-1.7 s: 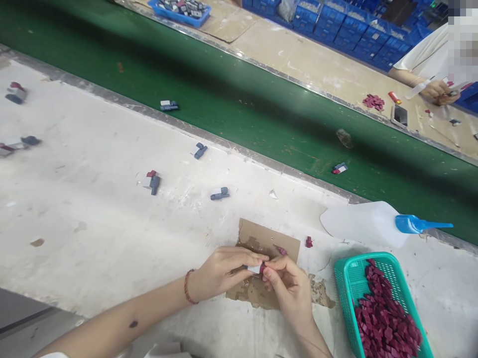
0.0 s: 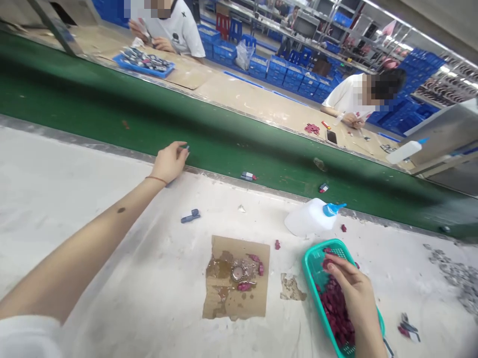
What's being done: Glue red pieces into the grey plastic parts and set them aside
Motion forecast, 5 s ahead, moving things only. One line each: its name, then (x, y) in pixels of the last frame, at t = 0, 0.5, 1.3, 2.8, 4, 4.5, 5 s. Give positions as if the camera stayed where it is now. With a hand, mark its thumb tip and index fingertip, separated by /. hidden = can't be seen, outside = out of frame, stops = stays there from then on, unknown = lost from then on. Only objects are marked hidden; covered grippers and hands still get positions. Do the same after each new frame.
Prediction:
grey plastic part: (184, 148) (214, 223) (212, 232) (222, 252) (228, 262) stops
red plastic piece: (327, 264) (245, 258) (223, 259) (243, 254) (237, 262) (235, 263) (237, 266)
left hand: (190, 153)/(192, 148) (231, 232)/(232, 223) (222, 236)/(235, 235) (233, 265)/(236, 256) (237, 275)/(242, 272) (236, 273)/(239, 266) (238, 277)/(242, 271)
right hand: (327, 263)/(322, 258) (256, 265)/(252, 262) (239, 272)/(229, 275) (253, 264)/(254, 264) (246, 267)/(247, 277) (241, 278)/(234, 274) (239, 279)/(235, 278)

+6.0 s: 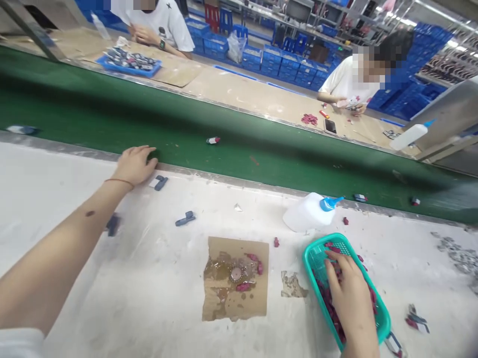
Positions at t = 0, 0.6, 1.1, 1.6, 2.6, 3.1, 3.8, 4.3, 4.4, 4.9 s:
grey plastic part: (127, 159) (164, 167) (200, 242) (193, 248) (211, 260) (214, 259) (219, 260) (221, 260) (226, 261) (240, 157)
red plastic piece: hidden hidden (234, 274) (210, 270) (220, 258) (219, 256) (227, 253) (228, 255) (233, 254) (237, 201)
left hand: (156, 157)/(160, 149) (163, 162)/(173, 165) (226, 245)/(228, 238) (223, 256)/(228, 237) (228, 268)/(239, 263) (230, 270)/(239, 264) (235, 269)/(239, 272) (239, 269)/(242, 274) (240, 266)/(243, 269) (202, 161)/(203, 158)
right hand: (325, 261)/(319, 256) (330, 256)/(326, 257) (249, 271)/(251, 279) (232, 265)/(237, 282) (243, 253)/(244, 265) (239, 255)/(241, 272) (232, 273)/(235, 243) (234, 270)/(236, 247) (234, 271)/(240, 242) (273, 267)/(262, 258)

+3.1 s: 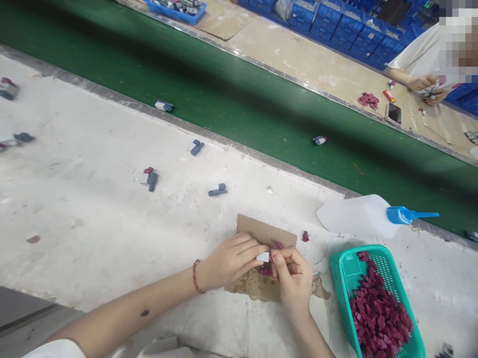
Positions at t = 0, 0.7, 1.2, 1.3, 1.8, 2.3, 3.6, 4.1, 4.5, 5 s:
grey plastic part: (262, 257) (273, 263) (275, 264) (282, 267) (307, 137) stops
red plastic piece: (272, 257) (282, 256) (282, 258) (289, 261) (299, 194) (307, 143) stops
grey plastic part: (164, 106) (164, 106) (164, 106) (164, 106) (164, 106) (231, 131) (250, 239) (241, 232) stops
red plastic piece: hidden hidden hidden hidden hidden hidden (302, 271) (269, 259) (257, 256) (269, 256)
left hand: (263, 261)/(269, 255) (267, 261)/(269, 263) (273, 263)/(271, 266) (274, 260)/(273, 262) (244, 134)/(244, 132) (234, 131)/(230, 134) (260, 236)/(256, 233) (255, 233)/(259, 227) (253, 234)/(256, 224) (257, 243)/(264, 231)
right hand: (275, 250)/(272, 264) (264, 264)/(272, 235) (266, 262)/(271, 238) (266, 262)/(276, 234) (311, 273)/(299, 259) (374, 286)/(359, 281) (306, 264)/(302, 268) (271, 255)/(269, 259) (260, 253)/(262, 265) (274, 249)/(273, 260)

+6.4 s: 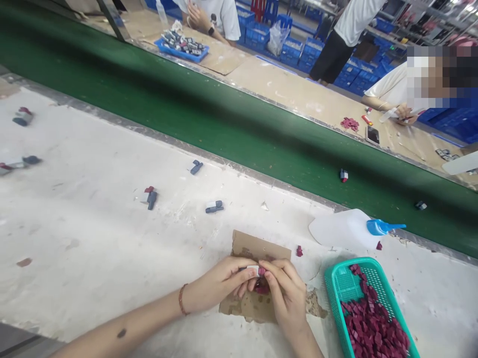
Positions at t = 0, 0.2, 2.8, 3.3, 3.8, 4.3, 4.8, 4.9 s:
grey plastic part: (252, 271) (258, 270) (327, 196) stops
red plastic piece: (261, 271) (269, 271) (333, 200) stops
left hand: (261, 267)/(250, 291) (268, 270)/(263, 285) unknown
right hand: (268, 272)/(256, 263) (274, 269)/(262, 257) (271, 328)/(267, 344) (277, 329)/(272, 339) (290, 310)/(276, 307) (297, 311)/(279, 322) (295, 317)/(287, 327) (294, 321)/(287, 326)

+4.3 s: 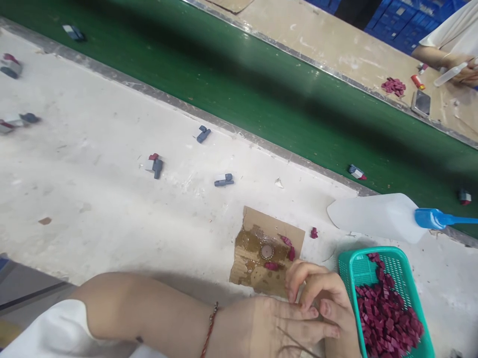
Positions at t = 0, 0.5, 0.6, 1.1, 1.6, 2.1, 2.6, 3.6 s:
right hand: (322, 308)/(298, 315) (318, 314)/(306, 320) (317, 319)/(306, 319) (322, 305)/(302, 291) (301, 278)/(296, 276) (295, 283)/(290, 263) (296, 276)/(293, 252) (305, 284)/(289, 268)

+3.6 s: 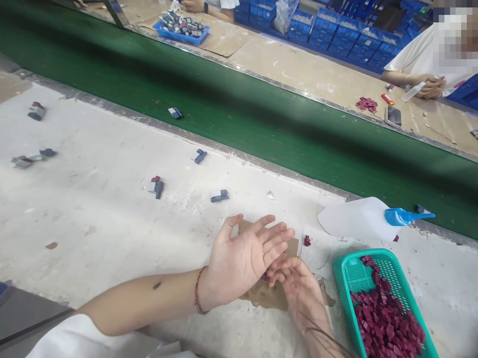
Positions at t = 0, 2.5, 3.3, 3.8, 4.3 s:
grey plastic part: (176, 112) (176, 112) (176, 112) (176, 112) (277, 159)

